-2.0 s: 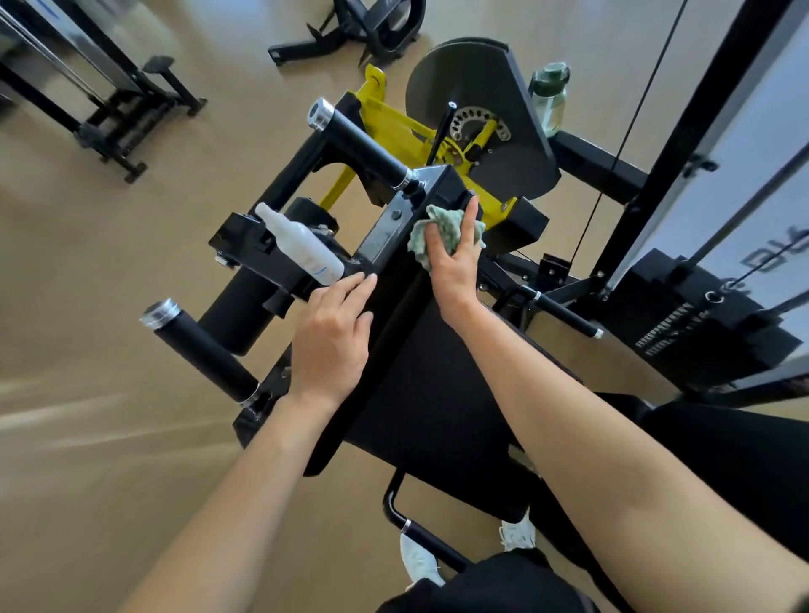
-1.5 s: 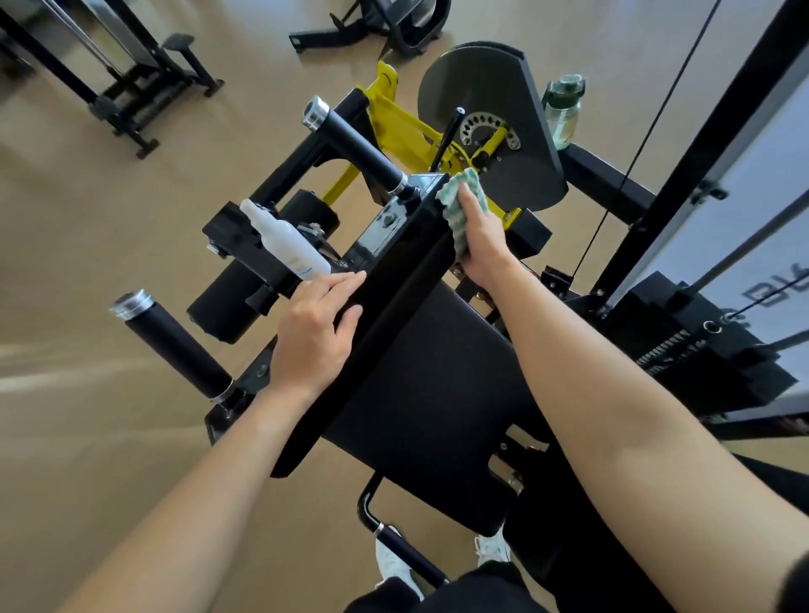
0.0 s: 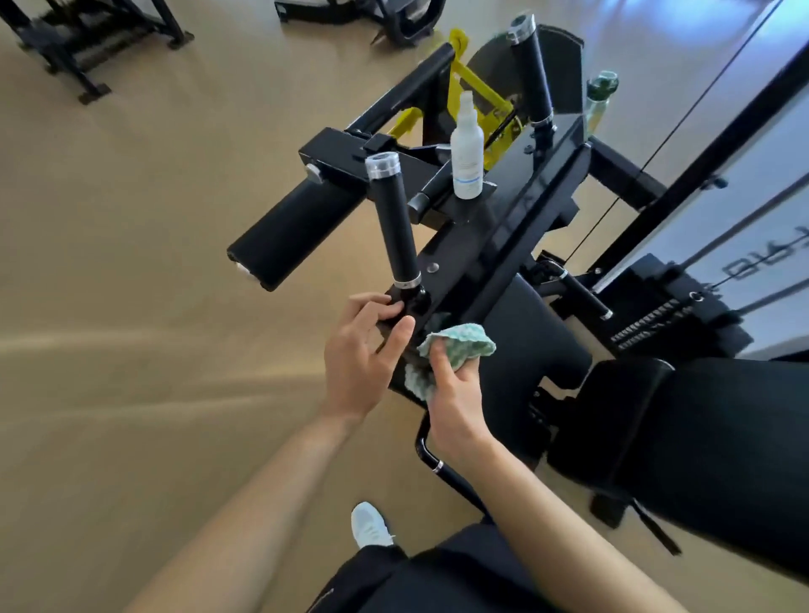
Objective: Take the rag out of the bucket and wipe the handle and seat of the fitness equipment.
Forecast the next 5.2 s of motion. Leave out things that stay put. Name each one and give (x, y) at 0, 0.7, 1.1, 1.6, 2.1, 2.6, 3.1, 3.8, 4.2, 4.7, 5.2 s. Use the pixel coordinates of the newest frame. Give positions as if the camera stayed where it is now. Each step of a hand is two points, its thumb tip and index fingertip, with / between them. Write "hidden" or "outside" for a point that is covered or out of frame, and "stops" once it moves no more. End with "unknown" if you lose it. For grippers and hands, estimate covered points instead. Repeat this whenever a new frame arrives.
green striped rag: (455, 350) (359, 345) (268, 331) (231, 276) (207, 243) (260, 232) (283, 210) (319, 185) (301, 199) (341, 169) (264, 236)
left hand: (404, 317)/(400, 312) (299, 369)/(300, 350) (247, 329)/(246, 304) (202, 254)/(213, 260) (201, 215)/(201, 221) (259, 203)/(263, 202) (271, 188)/(278, 194) (323, 138)/(339, 134) (345, 146)/(365, 147) (351, 141)/(362, 153) (363, 153)/(376, 158)
right hand: (430, 338)/(434, 337) (376, 336)/(367, 336) (269, 320)/(263, 324) (244, 270)/(245, 273) (238, 235)/(239, 249) (263, 224)/(293, 216) (276, 193)/(317, 202) (315, 169)/(345, 189) (312, 177)/(324, 214) (356, 147)/(372, 165) (270, 230)/(270, 255)

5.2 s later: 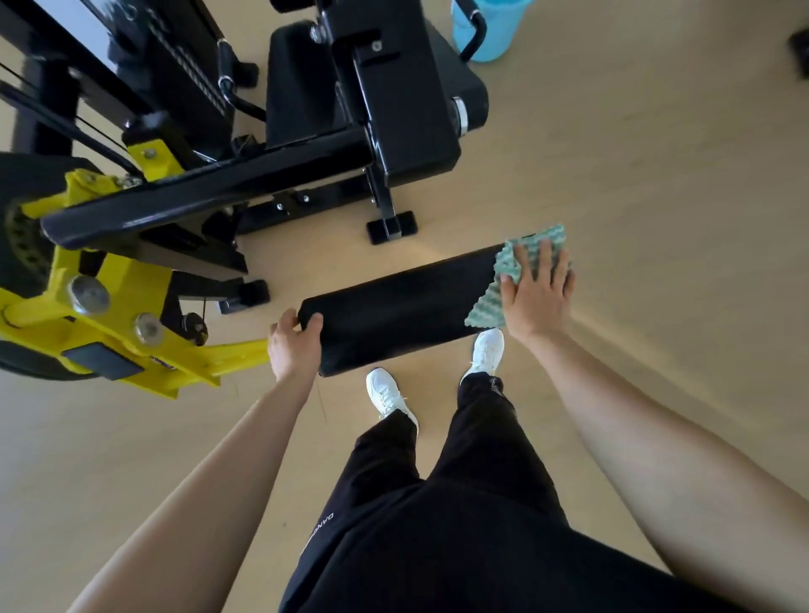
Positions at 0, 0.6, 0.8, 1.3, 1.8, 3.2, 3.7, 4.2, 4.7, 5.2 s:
green striped rag: (518, 278) (410, 309) (350, 325) (459, 286) (519, 264) (519, 262) (406, 306) (415, 302) (518, 270) (377, 314)
left hand: (314, 314)/(299, 313) (314, 344)/(308, 331) (303, 366)/(314, 346) (303, 370)/(308, 343) (315, 307)/(301, 303) (313, 304)/(302, 301) (303, 341)/(307, 318) (290, 338)/(304, 328) (322, 313)/(304, 306) (306, 357)/(314, 340)
right hand: (509, 273)/(524, 246) (360, 322)/(356, 288) (313, 359)/(292, 321) (439, 287)/(448, 265) (519, 253)/(533, 236) (524, 256)/(536, 235) (367, 318)/(364, 285) (411, 302)/(410, 275) (522, 264)/(534, 237) (341, 330)/(333, 297)

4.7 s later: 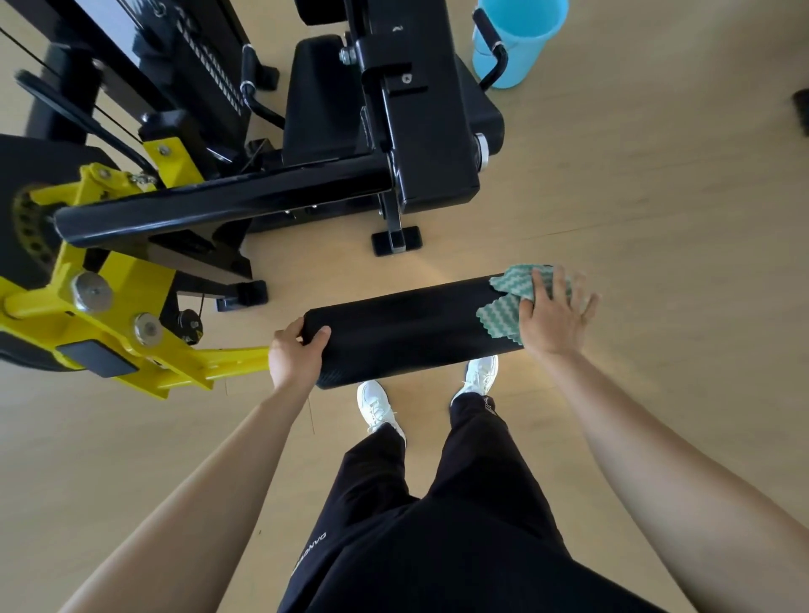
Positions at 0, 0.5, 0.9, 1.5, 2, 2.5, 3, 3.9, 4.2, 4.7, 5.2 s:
green striped rag: (522, 301) (378, 333) (403, 325) (523, 300) (370, 335) (434, 320) (533, 298) (400, 329) (513, 302) (427, 306) (385, 314)
left hand: (324, 327)/(305, 318) (303, 370)/(312, 354) (295, 366)/(309, 361) (329, 331)/(304, 319) (303, 384)/(310, 363) (301, 348)/(295, 337) (321, 327)/(318, 329) (298, 364)/(293, 342) (326, 322)/(312, 322) (326, 360)/(308, 347) (304, 390)/(305, 365)
right hand: (527, 295)/(540, 270) (341, 347)/(336, 312) (399, 321)/(404, 295) (522, 288)/(532, 266) (330, 354)/(322, 320) (428, 319)/(438, 292) (518, 278)/(529, 267) (393, 323)/(401, 297) (519, 290)/(533, 272) (396, 302)/(397, 296) (365, 307)/(378, 309)

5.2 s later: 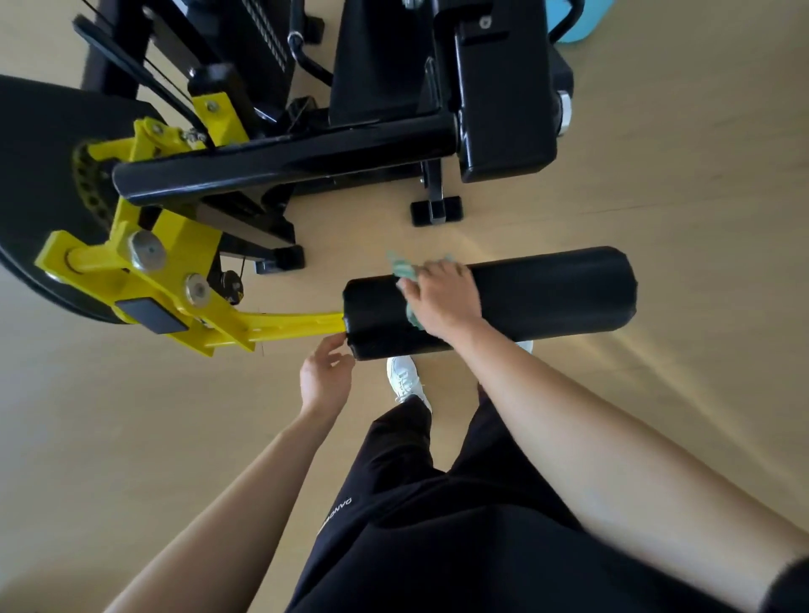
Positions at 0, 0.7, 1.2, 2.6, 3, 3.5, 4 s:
green striped rag: (427, 288) (491, 275) (397, 291) outside outside outside outside
left hand: (342, 360)/(344, 335) (361, 304)/(342, 290) (353, 345)/(346, 331) outside outside outside outside
right hand: (408, 280)/(420, 282) (474, 270)/(476, 265) (398, 308)/(392, 280) outside outside outside outside

